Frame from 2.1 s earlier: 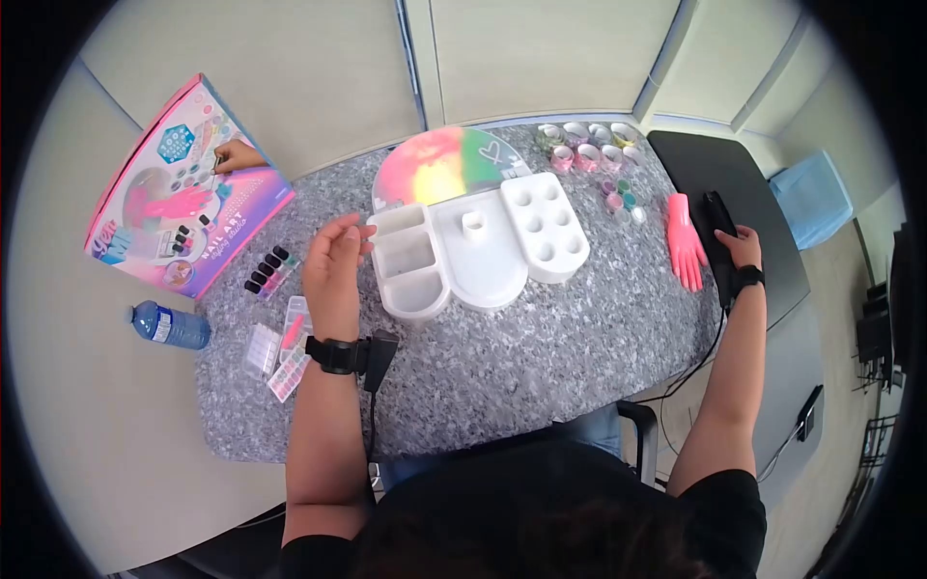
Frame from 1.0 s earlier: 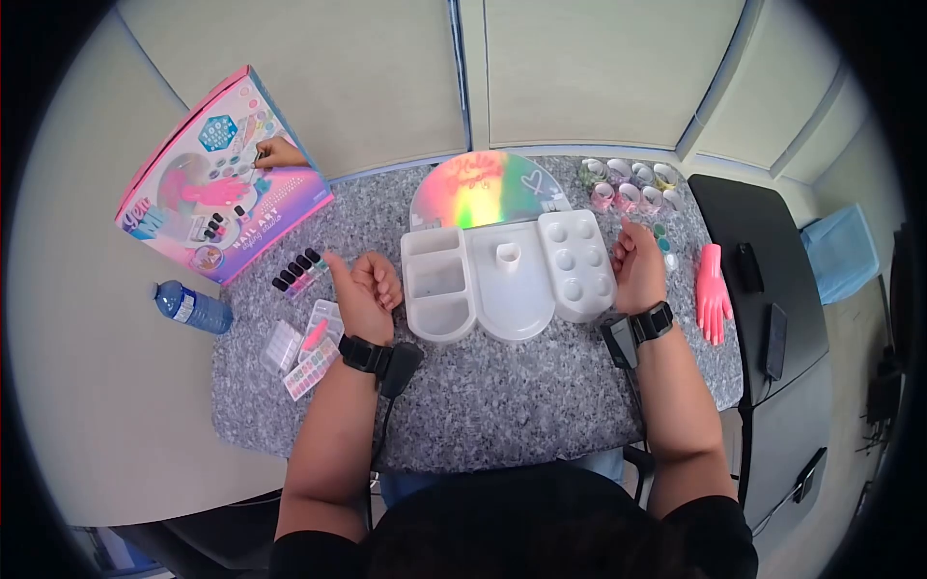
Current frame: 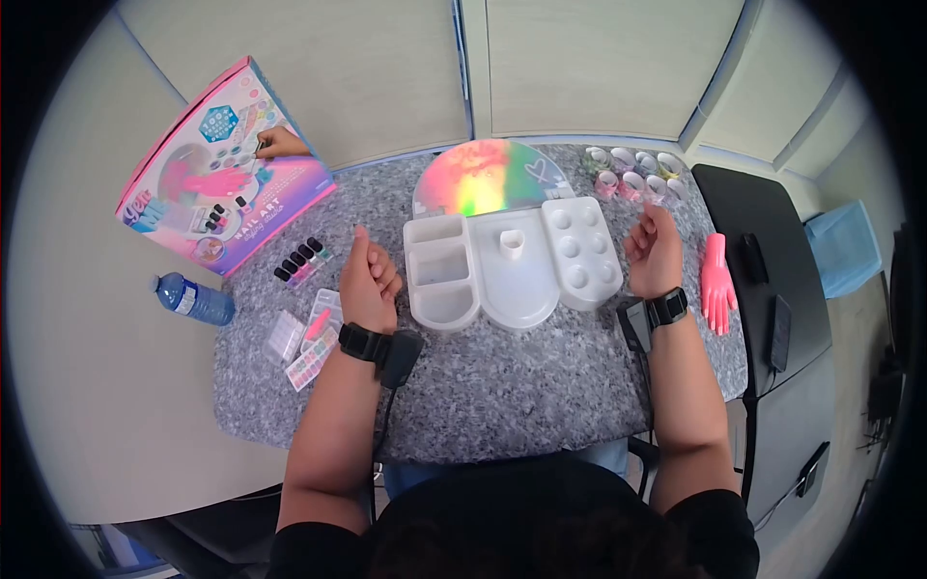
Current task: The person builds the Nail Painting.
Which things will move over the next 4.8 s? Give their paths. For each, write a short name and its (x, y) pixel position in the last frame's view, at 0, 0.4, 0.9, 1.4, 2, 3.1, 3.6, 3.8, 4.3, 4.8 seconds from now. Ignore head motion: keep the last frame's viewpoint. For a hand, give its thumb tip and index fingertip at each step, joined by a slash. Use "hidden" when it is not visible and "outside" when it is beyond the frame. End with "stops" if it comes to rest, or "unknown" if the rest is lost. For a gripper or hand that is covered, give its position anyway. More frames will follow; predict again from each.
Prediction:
purple glitter pot: (651, 220) (651, 220) (645, 207) (565, 214) stops
green glitter pot: (664, 220) (664, 220) (664, 220) (664, 220) (664, 220) (589, 215) stops
pink glitter pot: (654, 235) (654, 235) (654, 235) (654, 235) (654, 235) hidden (656, 228) (609, 233) (574, 247) (574, 250)
teal glitter pot: (672, 235) (672, 235) (672, 235) (672, 235) (672, 235) (672, 235) (672, 235) (672, 235) (672, 235) (657, 224)
left hand: (353, 223)/(369, 256) (387, 224)/(398, 245) (417, 257)/(408, 218) unknown
right hand: (648, 198)/(655, 218) (694, 186)/(696, 199) (643, 213)/(641, 199) (564, 222)/(564, 204) (661, 211)/(671, 198) (594, 227)/(596, 204) (651, 232)/(652, 221) (616, 240)/(618, 221) (593, 239)/(598, 223) (654, 232)/(660, 215)

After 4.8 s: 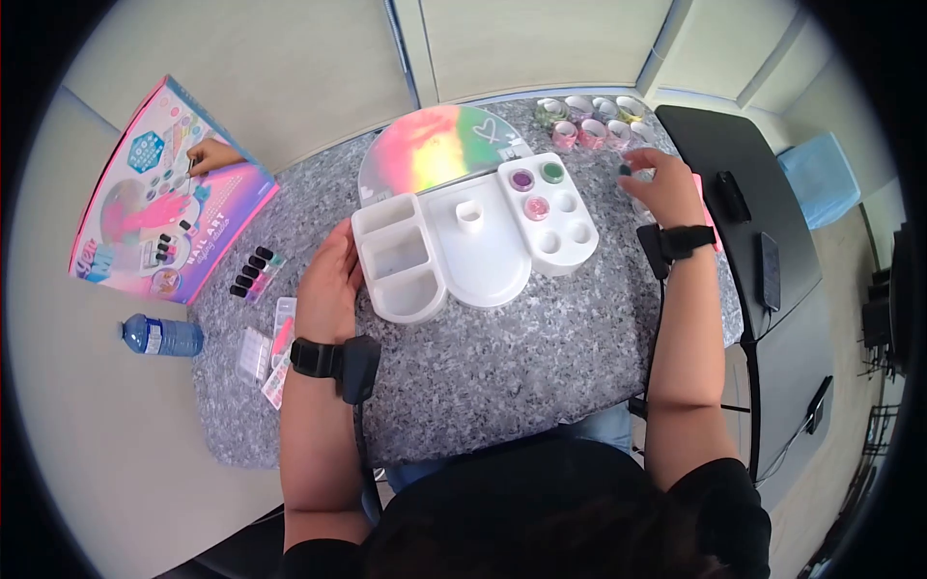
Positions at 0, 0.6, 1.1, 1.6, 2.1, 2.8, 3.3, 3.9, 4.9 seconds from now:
teal glitter pot: (626, 171) (567, 200) stops
silver glitter pot: hidden hidden hidden (644, 201) (580, 242) (542, 259) stops
white glitter pot: (639, 206) (639, 206) (639, 206) (639, 206) hidden hidden (650, 200) (588, 237) (562, 236)
left hand: (335, 231)/(355, 212) (338, 233)/(355, 212) (334, 234)/(352, 215) (340, 235)/(352, 213) (337, 233)/(348, 213) (337, 230)/(350, 213) (338, 231)/(347, 215) (334, 232)/(346, 215) (314, 230)/(316, 212)
right hand: (623, 180)/(627, 160) (574, 209)/(572, 184) (545, 215)/(538, 199) (641, 210)/(638, 182) (580, 250)/(570, 222) (574, 251)/(565, 224) (647, 199)/(654, 186) (596, 243)/(583, 220) (572, 239)/(560, 214)

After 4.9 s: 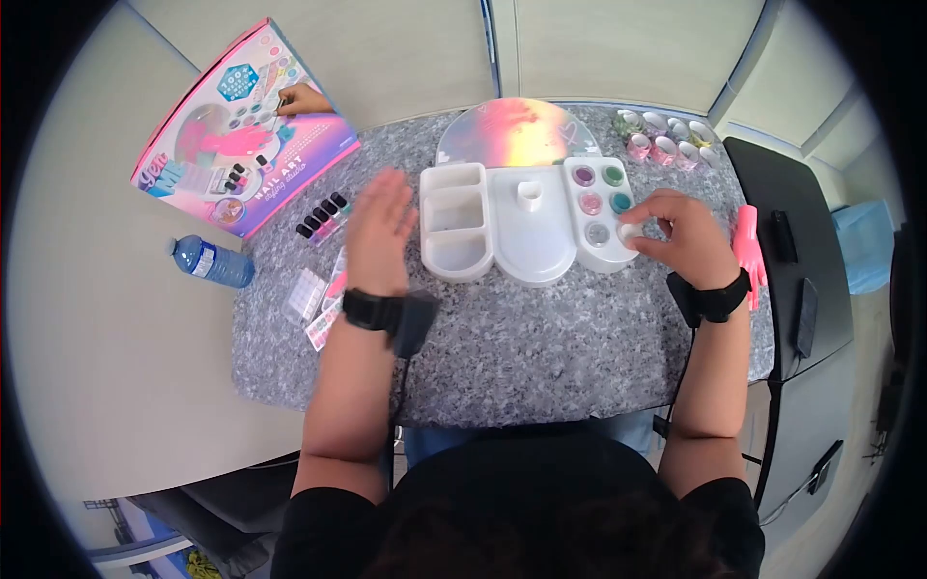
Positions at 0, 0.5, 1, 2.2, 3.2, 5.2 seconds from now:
purple nail polish bottle: (309, 233) (309, 233) (301, 237) (430, 245) stops
hot pink nail polish bottle: (317, 226) (317, 226) (317, 226) (317, 226) (389, 227) (444, 246)
pink nail polish bottle: (326, 219) (326, 219) (326, 219) (326, 219) hidden (457, 237)
left hand: (398, 184)/(399, 169) (283, 195)/(276, 183) (319, 243)/(303, 236) (315, 209)/(276, 197) (396, 233)/(387, 217) (458, 244)/(450, 228)
right hand: (635, 239)/(628, 214) (625, 182)/(612, 157) (566, 251)/(579, 180) (568, 253)/(574, 192) (569, 252)/(573, 192) unknown

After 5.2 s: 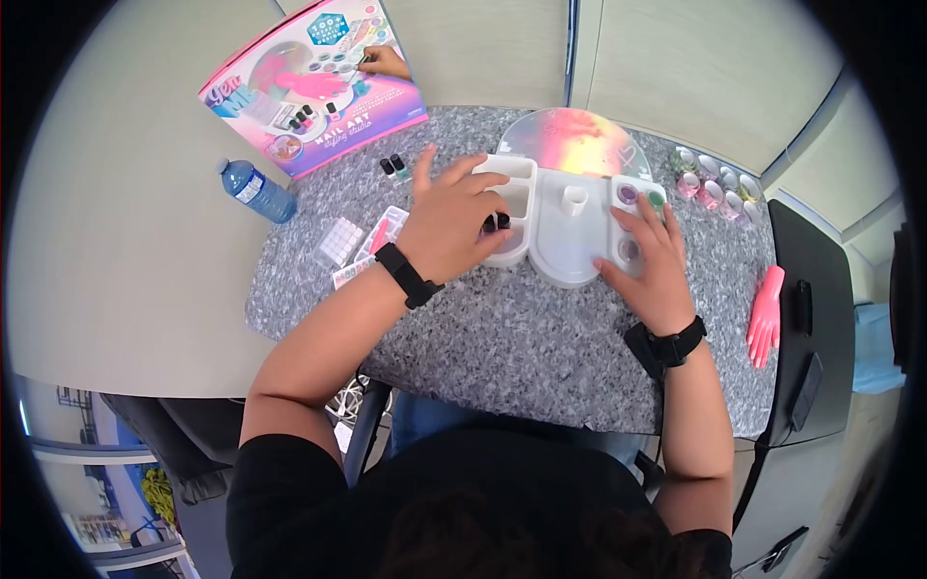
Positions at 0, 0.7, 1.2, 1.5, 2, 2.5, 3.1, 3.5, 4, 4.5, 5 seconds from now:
pale nail polish bottle: (391, 171) (391, 171) (397, 171) (512, 222) (515, 227) stops
teal nail polish bottle: (401, 166) (401, 166) (401, 166) (401, 166) (401, 166) (400, 163) (472, 246) (486, 237) (495, 240) stops
green patterned nail foil roll: (684, 159) (684, 159) (684, 159) (684, 159) (684, 159) (684, 159) (684, 159) (684, 159) (684, 159) (684, 159) (677, 130)
purple patterned nail foil roll: (708, 166) (708, 166) (708, 166) (708, 166) (708, 166) (708, 166) (708, 166) (708, 166) (708, 166) (705, 150) (700, 134)
left hand: (502, 230)/(499, 213) (407, 163)/(387, 130) (402, 184)/(389, 167) (507, 237)/(507, 216) (512, 237)/(515, 219) (404, 170)/(396, 145) (458, 241)/(463, 212) (484, 242)/(492, 222) (467, 156)/(473, 154) (405, 146)/(424, 145) (389, 141)/(407, 137)

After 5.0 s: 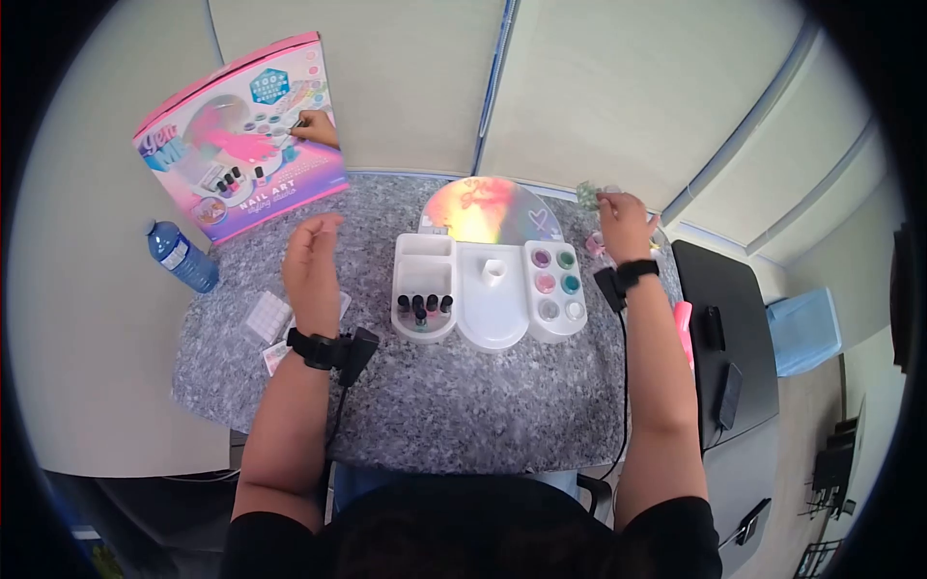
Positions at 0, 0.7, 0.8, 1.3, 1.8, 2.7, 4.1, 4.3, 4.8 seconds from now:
green patterned nail foil roll: (588, 194) (469, 374) (465, 375) (473, 374) stops
purple patterned nail foil roll: (610, 195) (561, 274) (552, 288) (492, 371) (496, 347) (450, 368) (437, 388) (430, 391) (413, 411)
left hand: (324, 220)/(339, 214) (458, 322)/(475, 326) (456, 319)/(473, 321) (426, 289)/(439, 286) (449, 326)/(450, 307) (432, 386)/(423, 363) (456, 361)/(426, 350) (433, 354)/(404, 350) (424, 363)/(412, 346)
right hand: (601, 201)/(596, 200) (494, 367)/(490, 364) (494, 367)/(488, 363) (499, 378)/(486, 357) (506, 365)/(493, 348) (490, 391)/(490, 381) (477, 408)/(466, 397) (476, 409)/(462, 400) (457, 429)/(438, 424)

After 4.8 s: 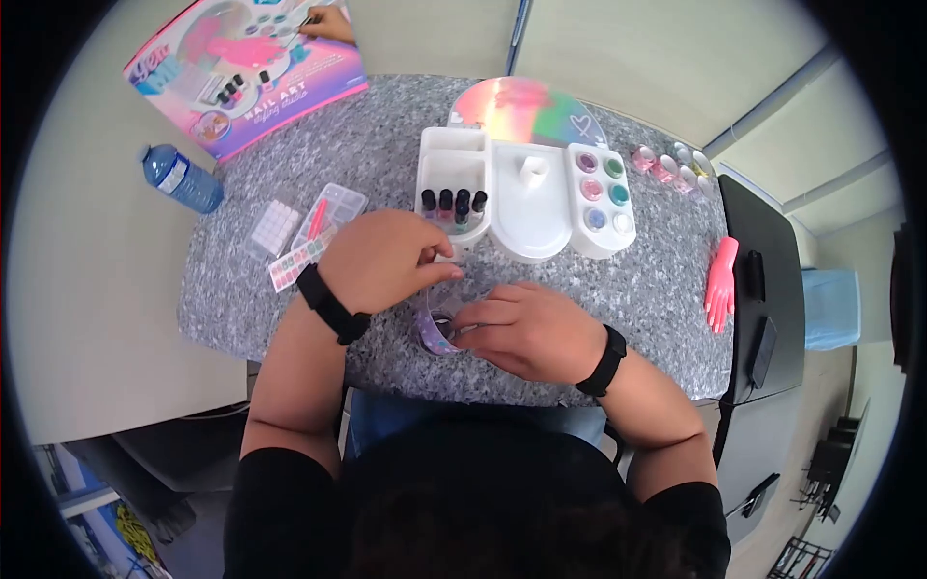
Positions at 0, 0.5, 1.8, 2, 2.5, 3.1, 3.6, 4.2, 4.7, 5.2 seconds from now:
green patterned nail foil roll: (442, 331) (488, 310) (495, 306) stops
purple patterned nail foil roll: (436, 329) (473, 305) (495, 311) stops
blue patterned nail foil roll: (684, 155) (684, 155) (687, 131) (688, 128) (581, 330) (555, 313) (514, 266) (501, 287) (494, 305) (499, 304)
yellow patterned nail foil roll: (701, 164) (701, 164) (708, 131) (709, 127) (601, 296) stops
left hand: (451, 271)/(437, 252) (464, 268)/(456, 257) (493, 224)/(488, 217) (495, 232)/(490, 224) (510, 247)/(512, 253) (522, 322)/(547, 276) (492, 284)/(520, 232) (489, 274)/(498, 255) (485, 265)/(472, 255) (490, 281)/(470, 260)
right hand: (487, 351)/(466, 344) (519, 324)/(511, 315) (688, 153)/(693, 155) (702, 134)/(698, 130) (595, 355)/(597, 334) (560, 347)/(557, 333) (537, 332)/(531, 318) (516, 350)/(521, 336) (517, 339)/(512, 304) (537, 314)/(534, 291)

